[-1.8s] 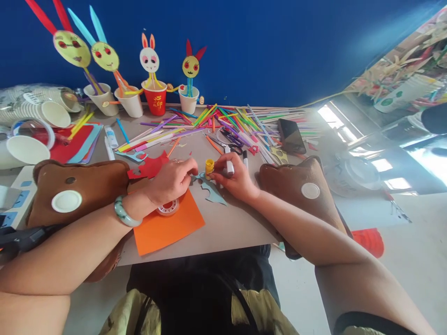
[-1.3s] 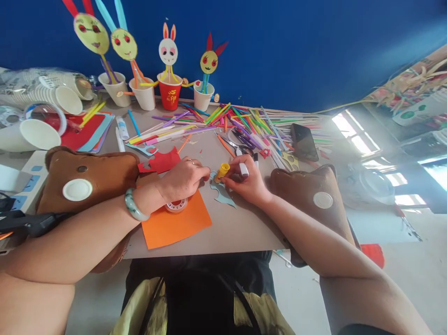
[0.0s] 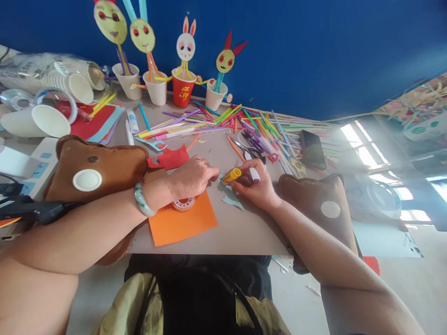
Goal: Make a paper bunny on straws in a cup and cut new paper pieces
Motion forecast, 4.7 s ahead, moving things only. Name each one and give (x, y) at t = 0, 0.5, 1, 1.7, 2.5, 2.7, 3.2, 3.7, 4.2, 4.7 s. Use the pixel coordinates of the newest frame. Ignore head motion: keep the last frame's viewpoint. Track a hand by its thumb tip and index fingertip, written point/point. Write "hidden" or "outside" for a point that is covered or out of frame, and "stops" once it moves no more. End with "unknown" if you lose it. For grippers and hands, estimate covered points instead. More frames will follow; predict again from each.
white marker pen: (254, 173) (256, 173) (254, 173) (253, 173) (252, 172) (252, 172) (255, 171) (250, 159) (232, 147) (227, 148)
left hand: (205, 175)/(213, 181) (205, 175)/(211, 182) (206, 176)/(213, 183) (206, 175)/(210, 183) (213, 176)/(235, 173) (216, 180)/(238, 177) (217, 180)/(237, 177) (215, 178)/(236, 178) stops
right hand: (229, 183)/(242, 171) (229, 184)/(243, 170) (228, 185)/(242, 171) (228, 183)/(241, 172) (230, 182)/(242, 173) (230, 183)/(241, 173) (237, 177)/(244, 169) (260, 141)/(244, 150) (224, 151)/(227, 160) (220, 154)/(223, 162)

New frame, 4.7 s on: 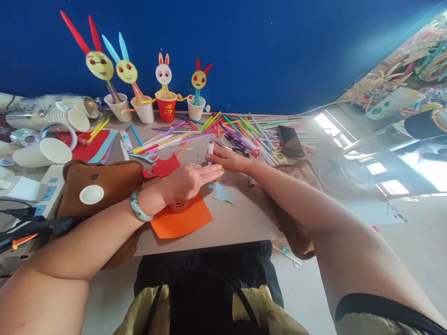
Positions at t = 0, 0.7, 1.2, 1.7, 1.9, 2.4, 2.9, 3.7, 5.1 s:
white marker pen: (210, 151) (210, 151) (218, 151) (226, 152) (229, 153) (236, 161) (244, 169) (215, 205) (228, 205)
right hand: (204, 157)/(209, 163) (204, 159)/(211, 164) (210, 157)/(216, 162) (217, 157)/(223, 164) (220, 157)/(224, 165) (227, 163)/(230, 170) (232, 171)/(233, 180) (214, 200)/(213, 200) (224, 204)/(224, 201)

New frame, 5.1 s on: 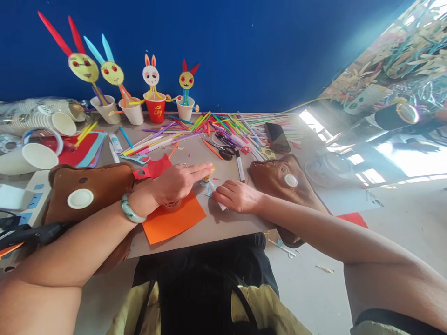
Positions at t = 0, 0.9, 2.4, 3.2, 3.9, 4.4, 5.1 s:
yellow glue stick: (210, 173) (218, 167) hidden hidden hidden hidden hidden
white marker pen: (220, 201) (228, 153) (241, 125) (233, 135) (219, 157) (217, 162) (204, 163)
left hand: (192, 179)/(214, 171) (189, 175)/(210, 162) (194, 182)/(197, 185) (197, 178)/(199, 177) (199, 168)/(201, 163) (194, 164)/(197, 159) (188, 160)/(192, 156)
right hand: (216, 200)/(217, 198) (205, 173)/(213, 164) (232, 147)/(227, 135) (229, 156)/(223, 148) (227, 168)/(216, 156) (231, 162)/(229, 166) (215, 165)/(212, 162)

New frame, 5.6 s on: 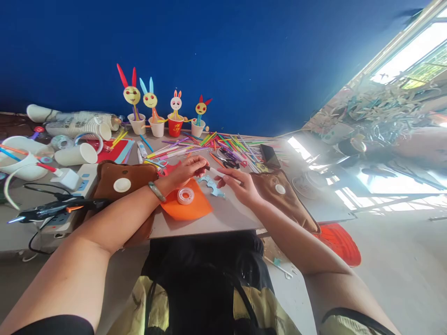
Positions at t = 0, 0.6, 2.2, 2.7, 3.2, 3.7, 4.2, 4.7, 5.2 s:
white marker pen: (217, 172) (208, 183) (216, 174) stops
light blue paper scrap: (213, 187) (213, 187) (213, 187) (213, 187) (213, 187) (213, 187) (213, 187) (212, 184) (206, 157)
left hand: (208, 160)/(207, 167) (205, 167)/(207, 176) (198, 170)/(202, 168) (198, 172)/(203, 172) (200, 174)/(204, 175) (199, 175)/(203, 176) (200, 174)/(203, 175) (199, 169)/(201, 169) (204, 157)/(199, 164)
right hand: (223, 176)/(217, 172) (207, 185)/(199, 180) unknown

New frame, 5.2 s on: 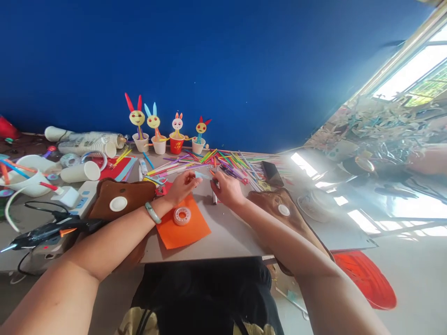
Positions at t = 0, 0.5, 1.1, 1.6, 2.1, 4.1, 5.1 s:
light blue paper scrap: (203, 175) (203, 178) (200, 177) (198, 177) (201, 179) (192, 160) (200, 162)
black-handled scissors: (226, 180) (226, 180) (226, 180) (226, 180) (226, 180) hidden (206, 195)
left hand: (201, 175)/(196, 182) (198, 176)/(194, 181) (196, 178)/(192, 181) (195, 177)/(190, 179) (196, 178)/(193, 180) (188, 164)/(182, 170) (198, 175)/(196, 176)
right hand: (214, 182)/(213, 182) (213, 182)/(211, 179) (239, 174)/(238, 173) (235, 174)/(233, 175) (243, 174)/(240, 175) unknown

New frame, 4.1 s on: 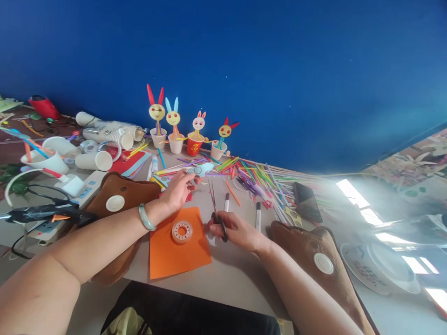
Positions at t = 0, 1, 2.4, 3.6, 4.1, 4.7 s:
light blue paper scrap: (204, 168) (212, 174) (207, 178) stops
left hand: (198, 173)/(190, 177) (207, 188)/(204, 189) (205, 189)/(202, 191) (208, 193)/(207, 193) (208, 192)/(208, 193) (209, 192)/(204, 195)

